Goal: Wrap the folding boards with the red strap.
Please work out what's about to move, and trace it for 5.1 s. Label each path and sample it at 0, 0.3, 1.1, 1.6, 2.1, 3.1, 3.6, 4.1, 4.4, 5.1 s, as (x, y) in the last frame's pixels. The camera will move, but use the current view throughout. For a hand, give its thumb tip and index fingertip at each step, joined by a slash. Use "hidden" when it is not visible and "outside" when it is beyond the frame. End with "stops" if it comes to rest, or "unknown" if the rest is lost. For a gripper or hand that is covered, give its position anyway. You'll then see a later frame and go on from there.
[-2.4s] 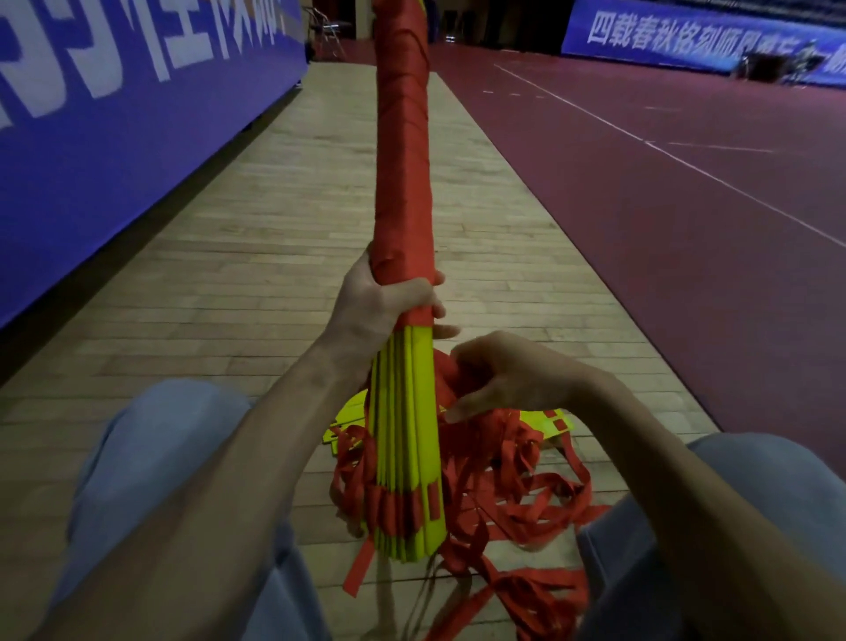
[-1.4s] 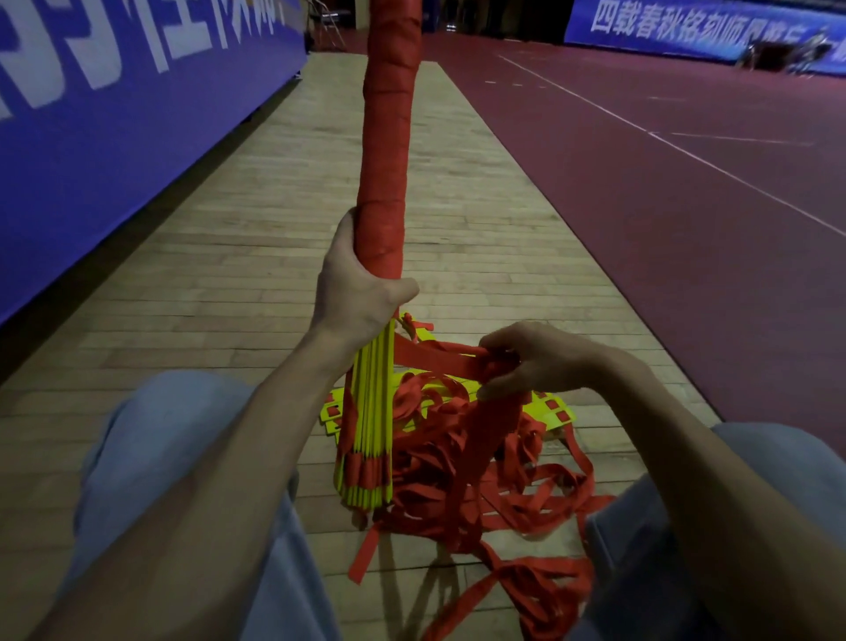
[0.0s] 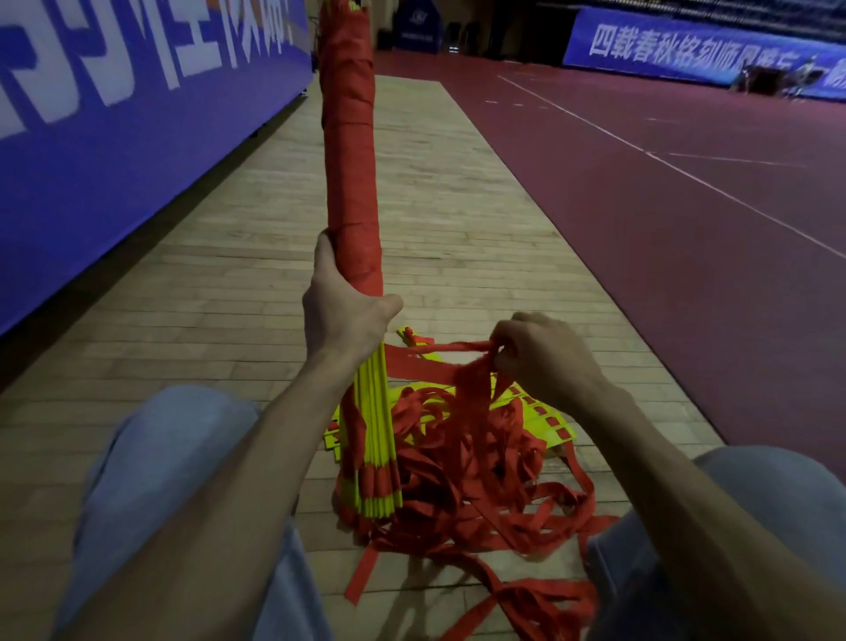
bundle of yellow folding boards wrapped in red: (358, 262) (363, 258) (384, 260) (390, 258) (401, 258) (369, 250) (396, 257) (427, 274) (413, 268) (417, 268)
long red strap: (473, 390) (468, 381) (460, 395) (456, 380) (478, 374) (480, 401) (472, 399) (480, 452) (489, 473) (481, 464)
left hand: (393, 295)/(345, 236) (393, 295)/(328, 212) (389, 310)/(348, 221) (388, 308)/(349, 216) (391, 315)/(364, 223) (356, 303)/(329, 210) (404, 316)/(376, 220) (460, 319)/(446, 275) (444, 296)/(449, 272) (469, 311)/(405, 247)
right hand: (494, 352)/(493, 343) (492, 339)/(486, 356) (503, 371)/(504, 346) (507, 341)/(503, 344) (540, 326)/(535, 339) (560, 382)/(569, 392) (535, 350)/(519, 346) (454, 330)/(426, 339) (439, 322)/(391, 377) (395, 400)/(442, 389)

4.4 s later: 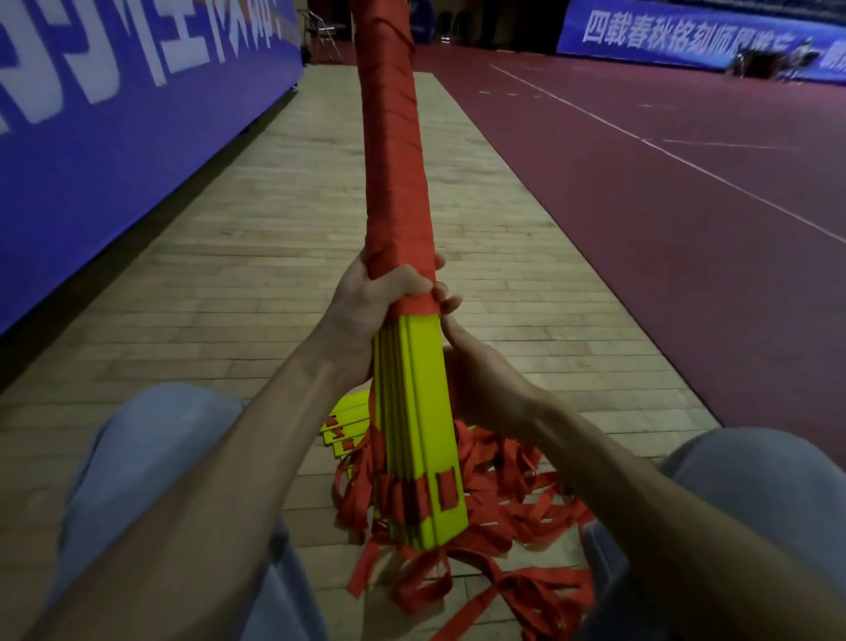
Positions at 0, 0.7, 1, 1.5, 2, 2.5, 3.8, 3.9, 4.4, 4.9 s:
bundle of yellow folding boards wrapped in red: (402, 258) (406, 258) (420, 273) (399, 269) (399, 259) (424, 280) (367, 250) (365, 257) (350, 246) (371, 242)
long red strap: (482, 463) (475, 453) (505, 468) (488, 448) (483, 456) (517, 454) (489, 403) (495, 402) (496, 429) (498, 432)
left hand: (433, 286)/(439, 262) (460, 301)/(394, 237) (436, 277)/(409, 249) (439, 283)/(439, 253) (441, 289)/(392, 257) (436, 261)/(431, 257) (418, 273)/(356, 241) (414, 276)/(359, 247) (379, 255)/(350, 243) (387, 253)/(372, 238)
right hand: (430, 312)/(382, 369) (386, 391)/(435, 380) (425, 375)/(443, 366) (407, 393)/(413, 385) (391, 414)/(438, 396) (422, 357)/(423, 355) (455, 368)/(467, 357) (459, 362)/(464, 352) (427, 370)/(429, 376) (420, 356)/(461, 391)

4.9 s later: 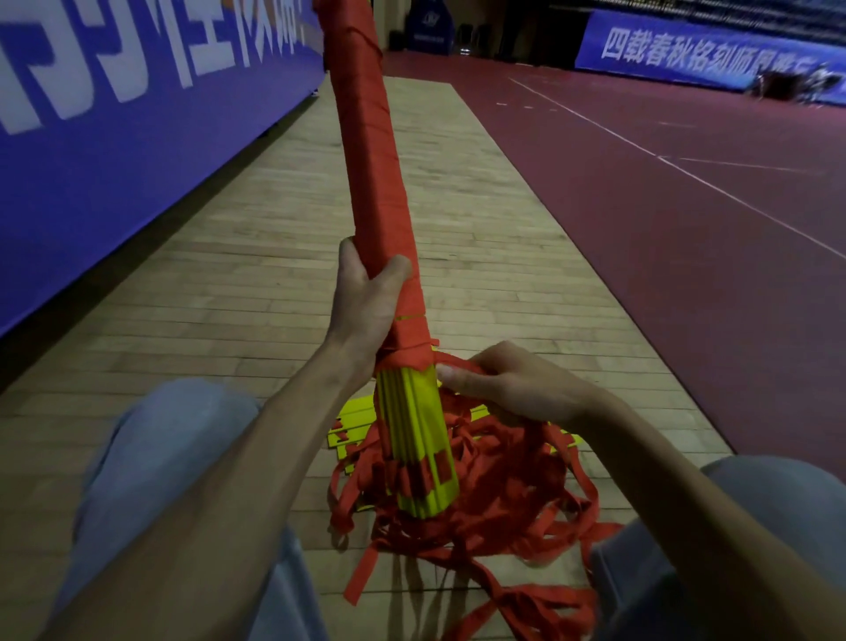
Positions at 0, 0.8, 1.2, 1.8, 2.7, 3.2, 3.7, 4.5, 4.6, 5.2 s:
bundle of yellow folding boards wrapped in red: (389, 251) (416, 252) (409, 279) (385, 278) (370, 248) (387, 257) (371, 254) (342, 246) (347, 244) (354, 249)
long red strap: (509, 449) (527, 472) (510, 471) (495, 499) (464, 433) (486, 371) (466, 396) (449, 386) (451, 389) (447, 373)
left hand: (404, 263)/(390, 247) (441, 251)/(412, 236) (455, 288)/(444, 274) (418, 278)/(386, 271) (408, 269)/(398, 255) (417, 309)/(403, 276) (415, 301)/(381, 268) (380, 288)/(335, 256) (382, 293)/(339, 259) (384, 304)/(347, 267)
right hand: (433, 368)/(472, 405) (435, 412)/(431, 365) (427, 434)/(425, 412) (381, 435)/(430, 415) (459, 420)/(451, 392) (496, 322)/(478, 344) (470, 384)/(497, 386) (469, 403)/(457, 378) (469, 388)/(475, 390) (530, 346)/(549, 329)

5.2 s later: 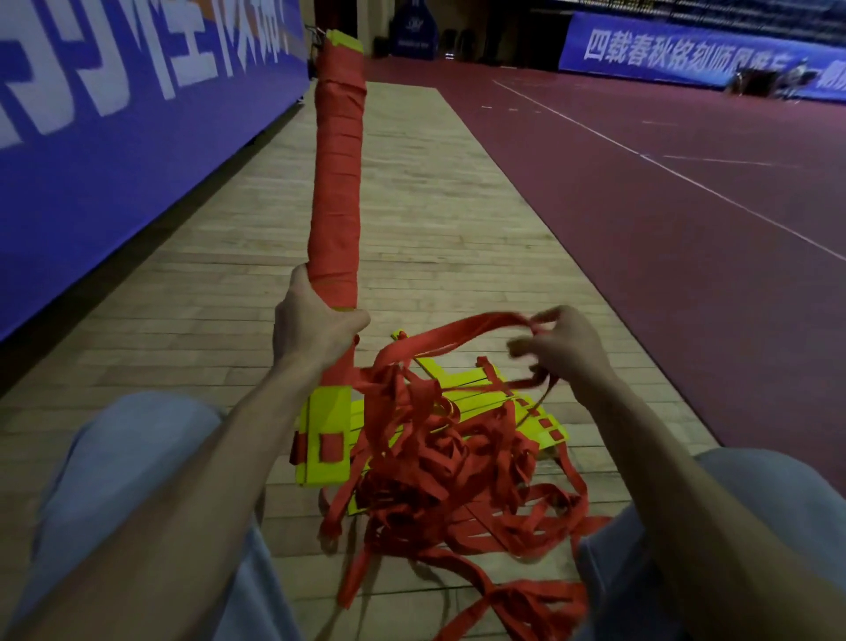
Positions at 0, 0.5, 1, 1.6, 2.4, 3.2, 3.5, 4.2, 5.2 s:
bundle of yellow folding boards wrapped in red: (333, 258) (364, 256) (365, 251) (288, 225) (407, 275) (389, 261) (385, 258) (394, 263) (407, 258)
long red strap: (430, 377) (448, 474) (440, 472) (499, 404) (433, 382) (448, 372) (442, 417) (456, 486) (444, 493)
left hand: (364, 311)/(327, 276) (397, 308)/(379, 277) (401, 280)/(385, 256) (325, 272)/(267, 212) (391, 338)/(381, 257) (388, 328)/(364, 264) (392, 327)/(363, 266) (421, 300)/(418, 279) (399, 244)/(398, 248)
right hand: (510, 347)/(528, 329) (462, 393)/(446, 350) (408, 409)/(406, 399) (513, 338)/(504, 353) (498, 365)/(480, 371) (501, 293)/(517, 238) (495, 384)/(492, 352) (403, 352)/(377, 386) (418, 380)/(411, 361)

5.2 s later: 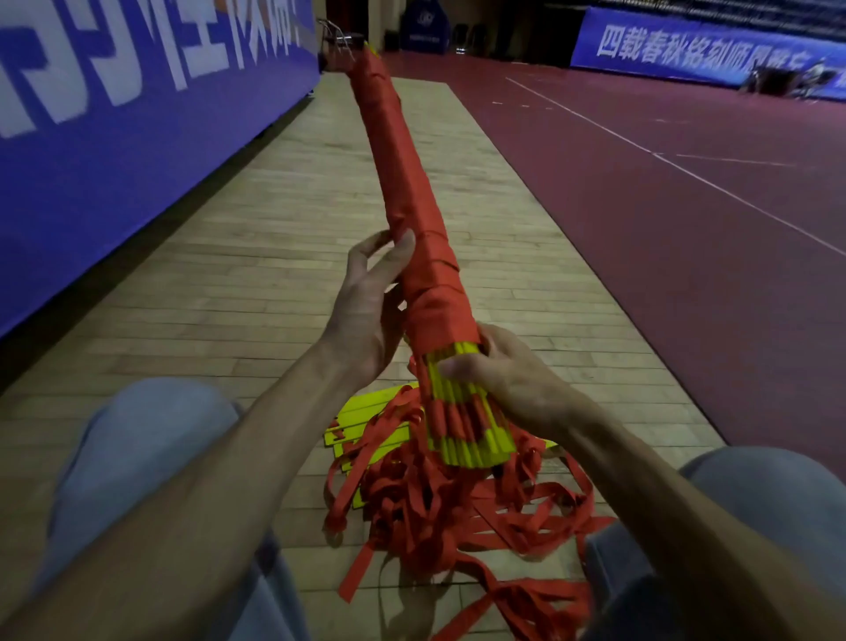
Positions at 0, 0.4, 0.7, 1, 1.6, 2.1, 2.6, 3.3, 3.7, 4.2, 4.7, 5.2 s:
bundle of yellow folding boards wrapped in red: (423, 251) (364, 267) (369, 252) (386, 257) (399, 265) (430, 316) (451, 330) (411, 393) (437, 405) (479, 411) (461, 402) (473, 401)
long red strap: (456, 489) (467, 467) (462, 475) (456, 494) (469, 471) (476, 472) (517, 425) (534, 386) (507, 409) (530, 437) (526, 427) (523, 438)
left hand: (415, 237)/(413, 241) (407, 281)/(402, 275) (414, 284)/(380, 261) (439, 275)/(382, 269) (440, 312)/(425, 288) (408, 295)/(418, 302) (478, 324)/(470, 301) (451, 283)/(449, 324) (458, 279)/(487, 340) (485, 335)/(522, 375) (443, 334)/(475, 363) (484, 355)/(515, 423)
right hand: (433, 374)/(425, 356) (399, 376)/(430, 414) (387, 404)/(449, 413) (375, 435)/(398, 413) (418, 419)/(441, 424) (421, 358)/(428, 383) (528, 255)/(488, 331) (519, 279)/(512, 305) (490, 266)/(491, 300) (490, 267)/(508, 275) (525, 245)/(505, 275) (491, 275)/(466, 285)

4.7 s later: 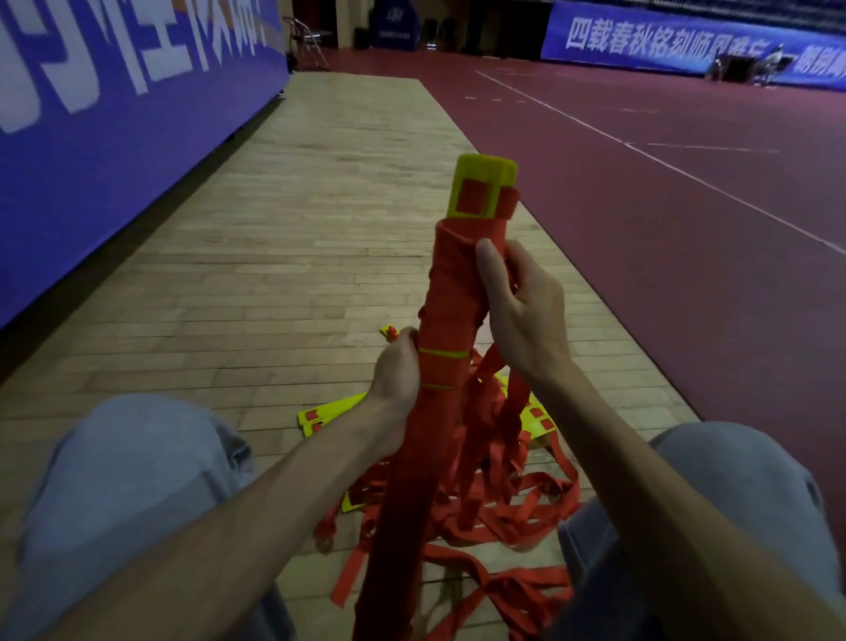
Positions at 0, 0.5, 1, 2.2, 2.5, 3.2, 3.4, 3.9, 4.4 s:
bundle of yellow folding boards wrapped in red: (434, 397) (442, 394) (468, 381) (432, 405) (384, 376) (347, 349) (328, 344) (351, 353) (338, 362)
long red strap: (496, 416) (493, 428) (513, 423) (499, 419) (465, 375) (442, 353) (426, 341) (400, 359) (429, 353)
left hand: (414, 329)/(447, 356) (453, 348)/(484, 413) (483, 334)/(482, 336) (500, 371)/(489, 359) (444, 317)/(431, 320) (380, 263)/(374, 279) (377, 270)/(360, 271) (397, 281)/(384, 290) (390, 285)/(370, 291)
right hand: (485, 236)/(469, 268) (452, 268)/(431, 279) (455, 250)/(473, 263) (460, 270)/(461, 285) (459, 325)/(462, 311) (445, 311)/(422, 307) (455, 300)/(430, 291) (404, 334)/(416, 334) (468, 326)/(444, 301)

